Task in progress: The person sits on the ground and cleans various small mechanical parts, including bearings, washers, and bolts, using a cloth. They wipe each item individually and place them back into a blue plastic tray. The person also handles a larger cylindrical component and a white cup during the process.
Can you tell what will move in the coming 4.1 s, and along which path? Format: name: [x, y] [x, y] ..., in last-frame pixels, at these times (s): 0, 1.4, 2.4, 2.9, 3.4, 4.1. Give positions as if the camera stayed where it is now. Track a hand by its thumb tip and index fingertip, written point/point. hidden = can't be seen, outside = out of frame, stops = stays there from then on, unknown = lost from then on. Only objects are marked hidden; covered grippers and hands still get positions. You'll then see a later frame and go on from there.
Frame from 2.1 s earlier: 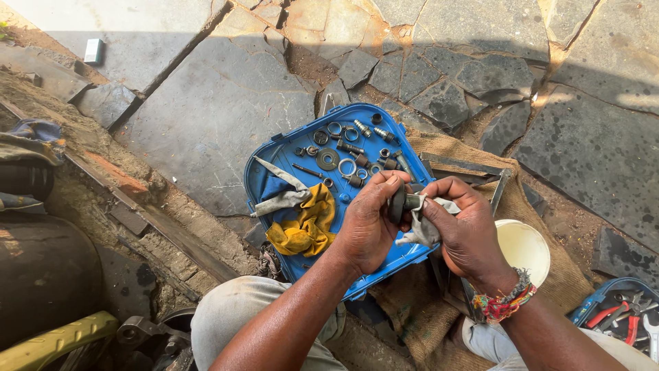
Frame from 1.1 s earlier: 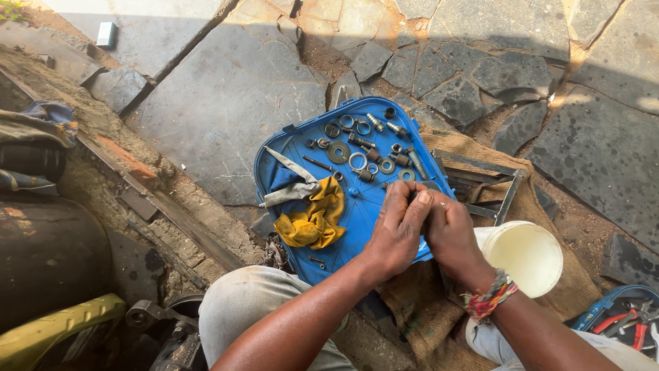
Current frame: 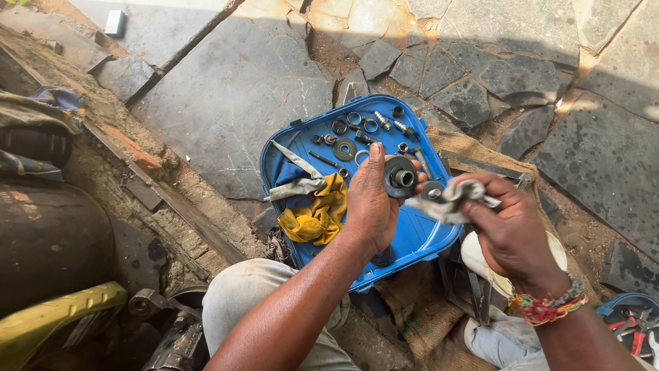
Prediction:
black flanged metal hub: [401, 177] [392, 178] [439, 176] [450, 199] [456, 203] [450, 207]
grey wiping rag: [453, 201] [472, 198] [444, 209] [437, 187] [434, 196] [433, 194]
left hand: [373, 148]/[397, 160] [377, 156]/[389, 168] [426, 182]/[432, 166] [406, 158]/[410, 158] [433, 198]/[440, 183] [438, 198]/[431, 190]
right hand: [462, 205]/[457, 187] [487, 212]/[498, 187] [434, 194]/[431, 163] [455, 185]/[441, 178] [478, 172]/[446, 181] [469, 174]/[426, 177]

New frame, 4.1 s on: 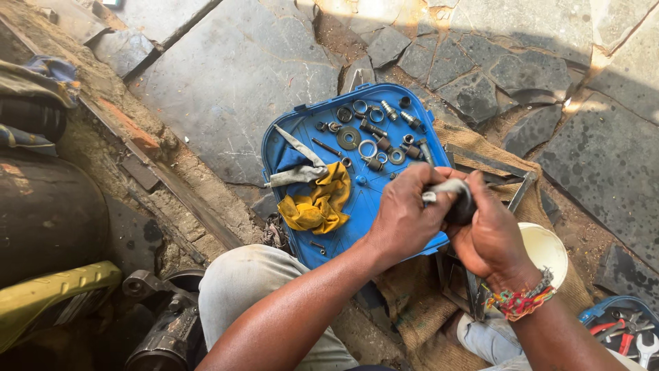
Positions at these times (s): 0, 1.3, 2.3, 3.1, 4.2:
black flanged metal hub: [460, 204] [462, 204] hidden [474, 186] [454, 181]
grey wiping rag: [445, 190] hidden [466, 207] [416, 153] [433, 234]
left hand: [450, 195]/[443, 185] [462, 202]/[455, 186] [462, 208]/[470, 199] [395, 132]/[395, 123] [442, 183]/[450, 166]
right hand: [483, 171]/[438, 172] [492, 169]/[446, 184] [474, 171]/[442, 178] [460, 196]/[458, 167] [461, 181]/[455, 151]

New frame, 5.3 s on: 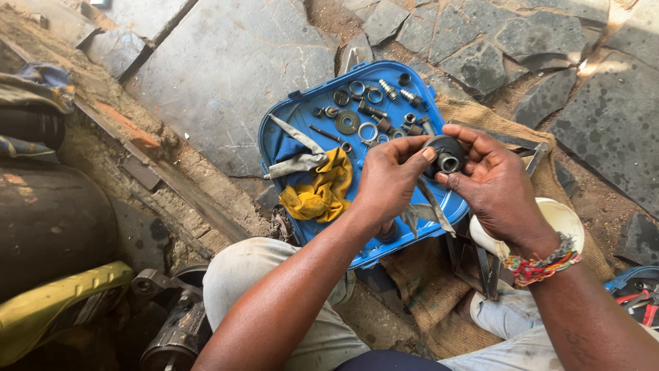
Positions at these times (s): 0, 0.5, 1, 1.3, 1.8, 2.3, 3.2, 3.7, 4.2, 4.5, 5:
black flanged metal hub: [444, 157] [437, 161] [396, 184] [393, 185] [384, 188] [372, 193] stops
grey wiping rag: [424, 209] [387, 168] [338, 121] [362, 64] [440, 110] [443, 135] [490, 191] [467, 183] [440, 173] [429, 184] [417, 194]
round black metal cap: [387, 232] [387, 232] [387, 232] [387, 232] [418, 213] [428, 215] [458, 219] [443, 203] [424, 184] [437, 186] [416, 136]
left hand: [433, 151]/[435, 139] [380, 96]/[377, 82] [313, 71]/[322, 56] [372, 101]/[368, 85] [398, 132]/[422, 101] [432, 124]/[452, 168] [465, 160]/[478, 176] [470, 163]/[467, 164] [435, 129]/[444, 118] [448, 155]/[473, 121] [434, 114]/[430, 91]
right hand: [444, 178]/[446, 130] [453, 171]/[444, 133] [397, 188]/[403, 168] [394, 216]/[399, 192] [423, 211]/[429, 200] [434, 223]/[437, 194] [506, 194]/[477, 159] [512, 183]/[502, 141] [431, 188]/[453, 145] [477, 160]/[467, 150] [410, 184]/[420, 153]

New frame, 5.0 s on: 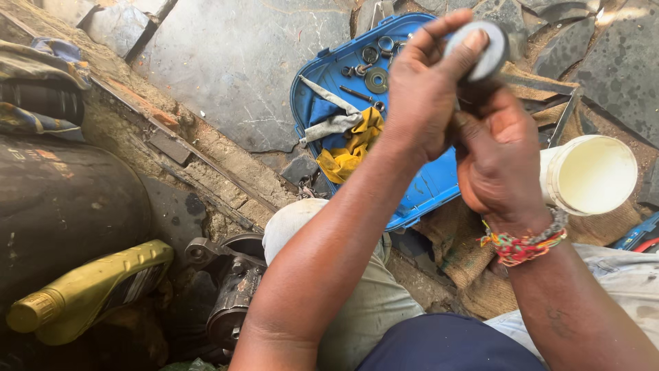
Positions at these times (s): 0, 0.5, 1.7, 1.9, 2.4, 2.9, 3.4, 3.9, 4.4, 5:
grey wiping rag: [442, 143] [425, 157] [399, 146] [461, 159] [376, 185] hidden hidden hidden hidden hidden
round black metal cap: [477, 52] [380, 23] [327, 11] [326, 19] [334, 18] [330, 23] [354, 27] [366, 17] outside [361, 16]
yellow cloth: [350, 150] [350, 150] [382, 174] [411, 179] [399, 185] [388, 191] [367, 216] [391, 189] [374, 186] [392, 152]
twisted grey cloth strip: [335, 120] [335, 120] [371, 147] [415, 143] [399, 123] [396, 154] [394, 168] [401, 163] [411, 156] hidden
blue cloth: [323, 108] hidden hidden [394, 143] [392, 146] [389, 149] [383, 163] [384, 157] [384, 151] hidden
left hand: [479, 39]/[471, 19] outside outside outside outside outside [343, 7]/outside outside outside outside
right hand: [462, 110]/[468, 80] [449, 183]/[447, 175] [399, 176]/[390, 162] [430, 190]/[426, 173] [372, 159]/[379, 153] [416, 196]/[404, 185] [379, 189]/[371, 168] [392, 178]/[388, 155] [395, 206]/[381, 195] [388, 165]/[391, 142]

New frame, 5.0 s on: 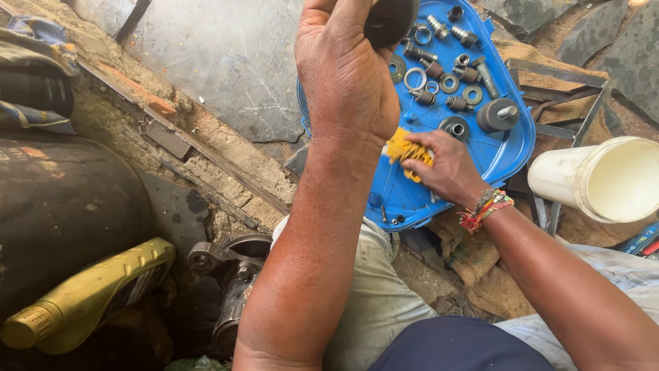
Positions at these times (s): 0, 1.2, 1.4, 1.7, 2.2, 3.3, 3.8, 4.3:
grey wiping rag: hidden [412, 144] [412, 144] [412, 144] [412, 144] [412, 144] [412, 144] [449, 160]
round black metal cap: [389, 18] [390, 25] [394, 27] [392, 30] [395, 30] [403, 24] [412, 45] hidden
yellow cloth: [409, 154] [354, 146] stops
small thin dark bolt: [384, 213] [384, 213] [384, 213] hidden hidden hidden [422, 170] hidden
left hand: outside outside outside outside outside outside outside/[404, 4] [477, 96]/[466, 81]
right hand: [403, 166]/[407, 141] [392, 185]/[392, 170] [400, 224]/[396, 202] [391, 210]/[383, 203] [394, 224]/[381, 210] [386, 202]/[367, 189] [419, 178]/[420, 171] [477, 138]/[471, 133]

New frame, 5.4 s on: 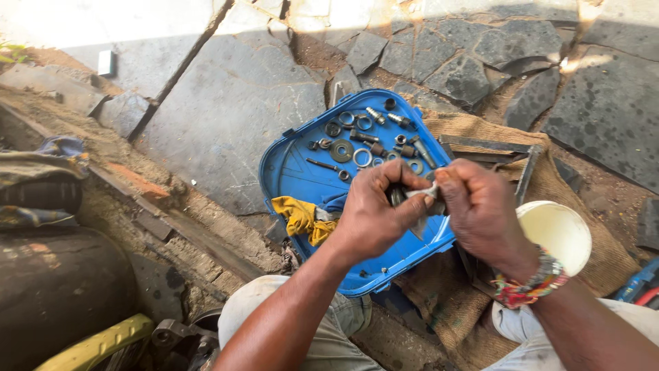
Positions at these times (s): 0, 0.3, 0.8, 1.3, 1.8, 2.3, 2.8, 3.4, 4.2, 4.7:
grey wiping rag: [424, 201] [422, 205] [423, 211] [429, 206] [286, 136] [291, 137] [308, 148] [359, 188] [350, 209] [344, 222]
round black metal cap: [396, 196] [393, 197] [396, 203] [400, 204] [271, 152] [279, 153] [293, 165] hidden hidden hidden
left hand: [430, 197]/[423, 191] [427, 200]/[422, 196] [427, 209]/[422, 204] [426, 207]/[423, 202] [260, 115]/[252, 111] [264, 117]/[259, 110] [283, 126]/[280, 118] [364, 175]/[359, 175] [349, 196]/[355, 173] [456, 218]/[450, 205]
right hand: [437, 175]/[438, 185] [444, 194]/[441, 190] [447, 192]/[444, 188] [446, 193]/[437, 205] [542, 231]/[554, 229] [432, 265]/[437, 261] [379, 268]/[381, 266] [508, 245]/[512, 245] [529, 253]/[540, 251] [460, 197]/[452, 207]

